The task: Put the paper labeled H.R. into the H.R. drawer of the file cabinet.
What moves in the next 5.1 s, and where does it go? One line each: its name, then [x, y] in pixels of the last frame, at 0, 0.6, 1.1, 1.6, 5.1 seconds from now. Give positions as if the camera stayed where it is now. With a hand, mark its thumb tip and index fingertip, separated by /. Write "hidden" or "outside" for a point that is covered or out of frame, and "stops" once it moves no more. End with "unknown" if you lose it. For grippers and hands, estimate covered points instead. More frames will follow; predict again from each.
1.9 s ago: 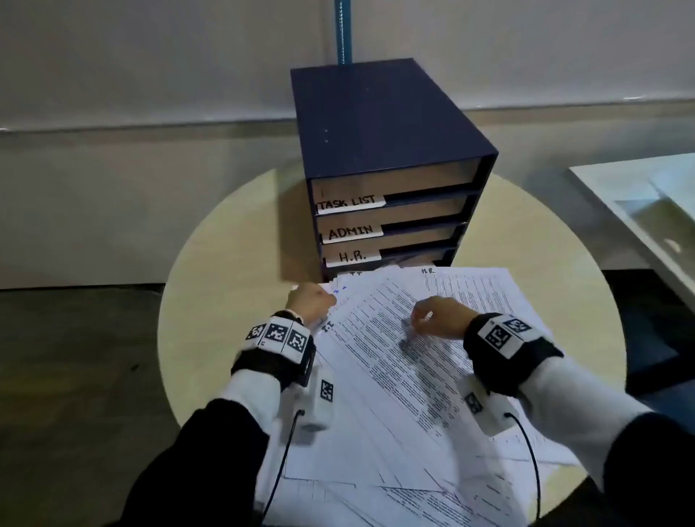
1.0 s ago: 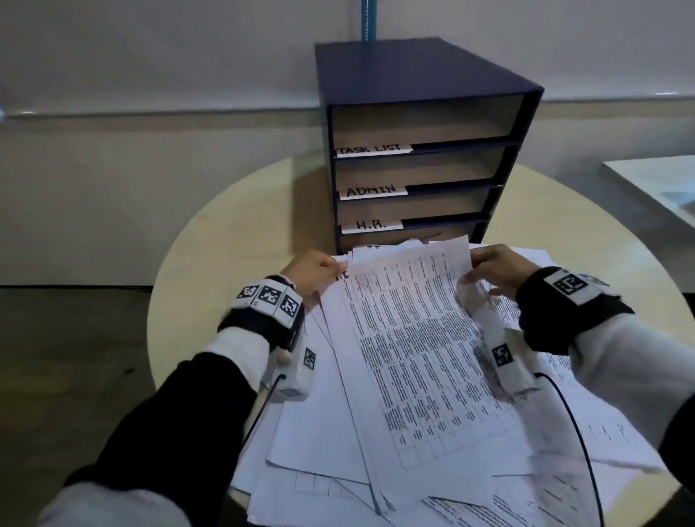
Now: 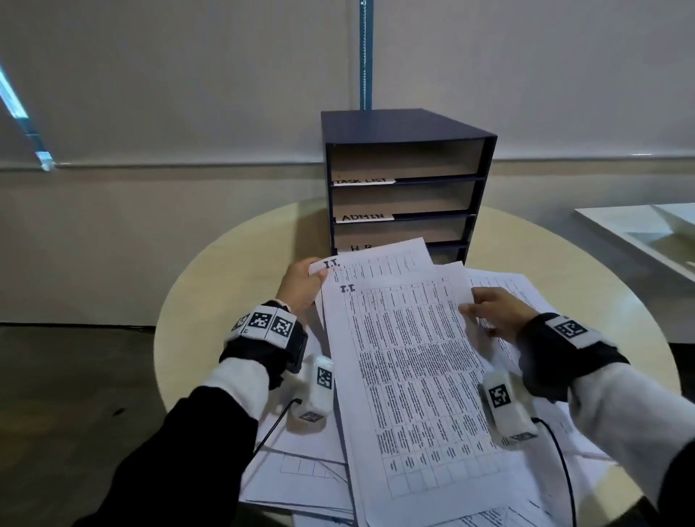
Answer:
printed sheets marked I.T. in black: [418, 380] [417, 333] [430, 144] [431, 202] [399, 263]
left hand: [324, 270]/[329, 267] [338, 196]/[346, 219] [349, 84]/[352, 73] [365, 139]/[367, 140] [352, 280]/[350, 281]
right hand: [460, 309]/[456, 311] [478, 264]/[469, 269] [535, 87]/[552, 87] [516, 145]/[518, 128] [437, 266]/[435, 262]

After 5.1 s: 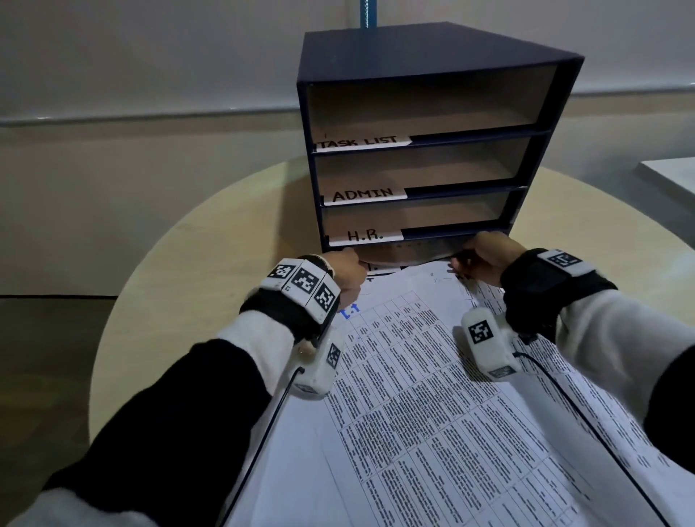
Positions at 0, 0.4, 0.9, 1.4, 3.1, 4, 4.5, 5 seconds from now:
printed sheet marked I.T. in blue: [434, 418] [434, 418] [434, 418] [434, 418] [438, 284] [404, 254] [407, 252] [411, 251]
left hand: [350, 278]/[348, 275] [366, 275]/[361, 282] [356, 266]/[365, 273] [368, 376]/[346, 286] [369, 269]/[364, 265] [361, 266]/[366, 263] [357, 264]/[369, 260] [369, 274]/[373, 269]
right hand: [463, 251]/[461, 247] [467, 248]/[462, 237] [473, 244]/[477, 234] [457, 307]/[451, 284] [511, 282]/[492, 268] [465, 245]/[456, 243] [459, 251]/[454, 247] [458, 251]/[454, 245]

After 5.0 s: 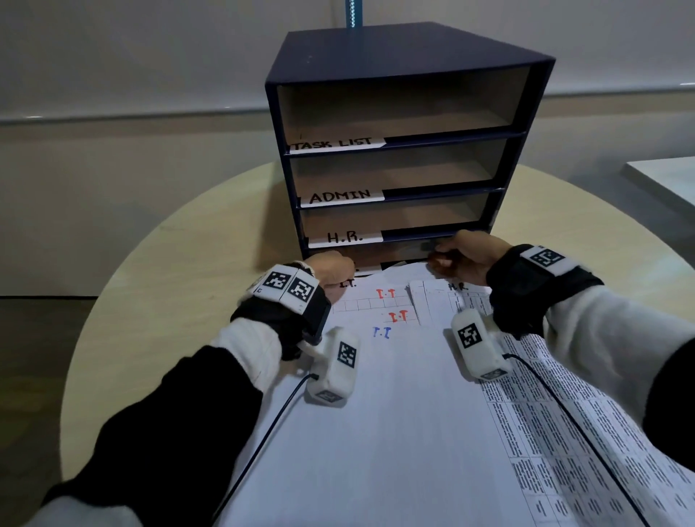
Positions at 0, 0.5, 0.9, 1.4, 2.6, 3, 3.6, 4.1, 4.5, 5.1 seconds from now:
sheet marked I.T. on both sides: [386, 440] [386, 440] [386, 440] [400, 279] [409, 357] [408, 326] [405, 268] [388, 254] [391, 253] [396, 252]
left hand: [349, 276]/[352, 271] [405, 327]/[398, 313] [393, 363]/[385, 318] [509, 270]/[409, 172] unknown
right hand: [439, 252]/[435, 246] [454, 282]/[441, 278] [439, 351]/[454, 347] [490, 147]/[521, 147] [493, 305]/[485, 313] [500, 328]/[501, 329] [491, 282]/[478, 262] [450, 248]/[450, 241] [438, 246]/[429, 246] [438, 255]/[438, 241]

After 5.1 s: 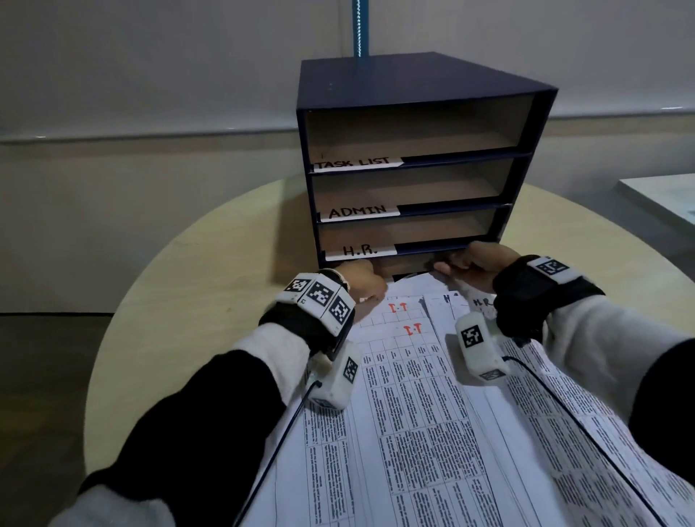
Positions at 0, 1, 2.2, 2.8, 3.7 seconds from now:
printed sheets marked H.R.: [565, 424] [578, 434] [526, 421] [506, 410] [444, 355]
left hand: [379, 292]/[377, 297] [431, 312]/[447, 294] [426, 305]/[427, 286] [387, 265]/[371, 295] [377, 272]/[377, 256]
right hand: [448, 267]/[449, 253] [479, 339]/[479, 299] [453, 299]/[453, 275] [422, 300]/[422, 279] [414, 245]/[406, 208]

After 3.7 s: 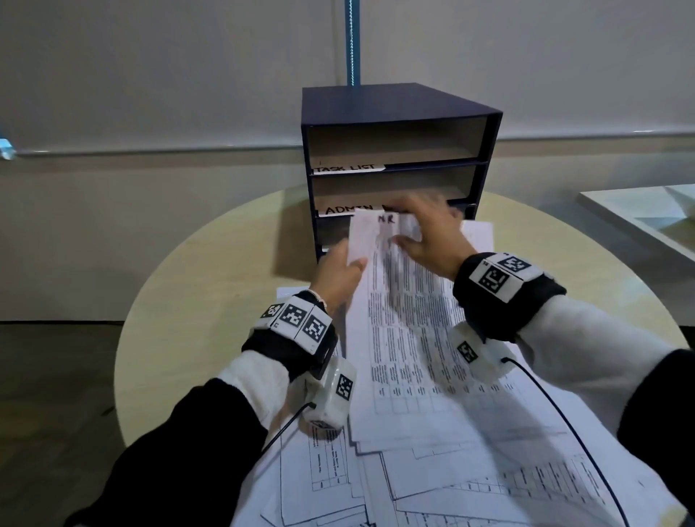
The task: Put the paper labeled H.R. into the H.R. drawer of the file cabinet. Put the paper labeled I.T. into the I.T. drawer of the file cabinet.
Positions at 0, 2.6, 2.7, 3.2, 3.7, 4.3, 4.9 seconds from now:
printed sheets marked H.R.: [424, 331] [392, 239] [388, 230] [386, 225] [385, 230] [396, 224] [396, 224]
printed sheet with scribbled HR: hidden [454, 389] [454, 389] [454, 389] [454, 389] [454, 389] [469, 398]
left hand: [365, 257]/[365, 246] [347, 250]/[348, 252] [345, 241]/[345, 244] [359, 248]/[346, 247] [366, 249]/[347, 242] [384, 306]/[365, 272] [416, 285]/[397, 304]
right hand: [395, 233]/[388, 204] [453, 239]/[453, 237] [451, 233]/[446, 229] [440, 220]/[442, 204] [423, 206]/[418, 189] [425, 297]/[413, 287] [440, 313]/[436, 291]

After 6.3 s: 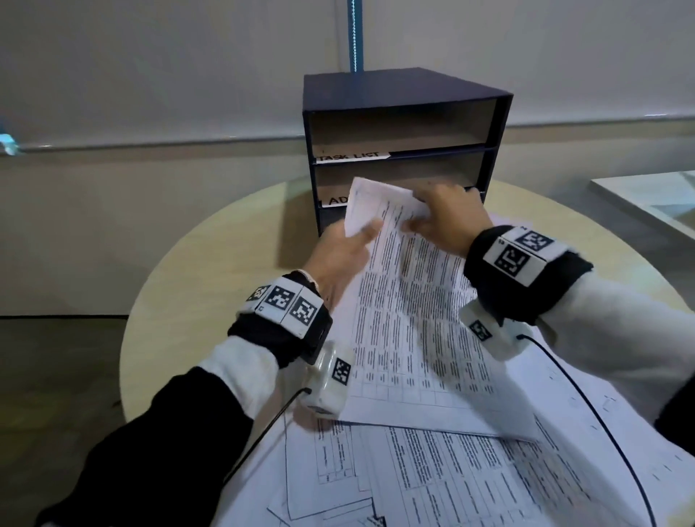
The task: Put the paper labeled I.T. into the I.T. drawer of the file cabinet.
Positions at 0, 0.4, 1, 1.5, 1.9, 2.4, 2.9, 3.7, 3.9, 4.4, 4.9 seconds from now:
printed sheet with scribbled HR: [418, 310] [405, 211] [418, 199] [412, 313] [410, 281] [400, 228] [389, 214] [391, 220] [391, 217] [400, 216] [400, 216]
left hand: [377, 220]/[384, 232] [343, 135]/[345, 157] [349, 162]/[353, 166] [344, 271]/[354, 268] [337, 244]/[326, 242] [359, 244]/[365, 250] [358, 220]/[361, 219] [377, 240]/[352, 233] [374, 239]/[352, 228] [402, 324]/[375, 278] [391, 286]/[388, 300]
right hand: [400, 217]/[408, 205] [482, 154]/[517, 149] [494, 156]/[496, 136] [477, 273]/[478, 270] [473, 298]/[459, 294] [459, 234]/[457, 233] [440, 213]/[442, 209] [416, 220]/[427, 223] [414, 226]/[429, 228] [430, 284]/[424, 267] [422, 331]/[415, 274]

